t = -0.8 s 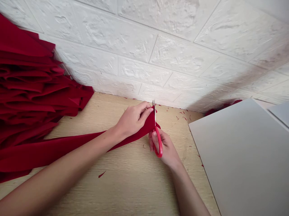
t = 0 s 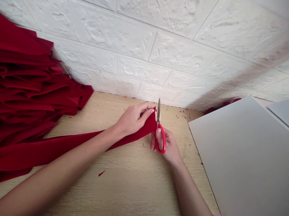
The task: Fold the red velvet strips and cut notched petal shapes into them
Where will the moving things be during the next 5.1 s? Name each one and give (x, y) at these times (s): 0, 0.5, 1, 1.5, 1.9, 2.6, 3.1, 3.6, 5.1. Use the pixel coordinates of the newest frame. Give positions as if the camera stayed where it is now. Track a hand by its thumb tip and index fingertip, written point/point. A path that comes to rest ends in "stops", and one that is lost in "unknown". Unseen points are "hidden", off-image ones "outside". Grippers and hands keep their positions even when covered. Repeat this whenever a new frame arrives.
red-handled scissors: (159, 128) (158, 133) (158, 132) (158, 130) (158, 131) (157, 133) stops
left hand: (154, 110)/(151, 117) (154, 110)/(152, 116) (155, 111)/(151, 118) (154, 110)/(151, 118) (153, 107)/(151, 114) (151, 107)/(150, 112) stops
right hand: (155, 126)/(154, 138) (152, 130)/(154, 141) (153, 130)/(154, 141) (152, 129)/(155, 140) (153, 130)/(155, 141) (150, 132)/(154, 144) (150, 131)/(153, 144) (150, 133)/(153, 144) (148, 132)/(153, 145)

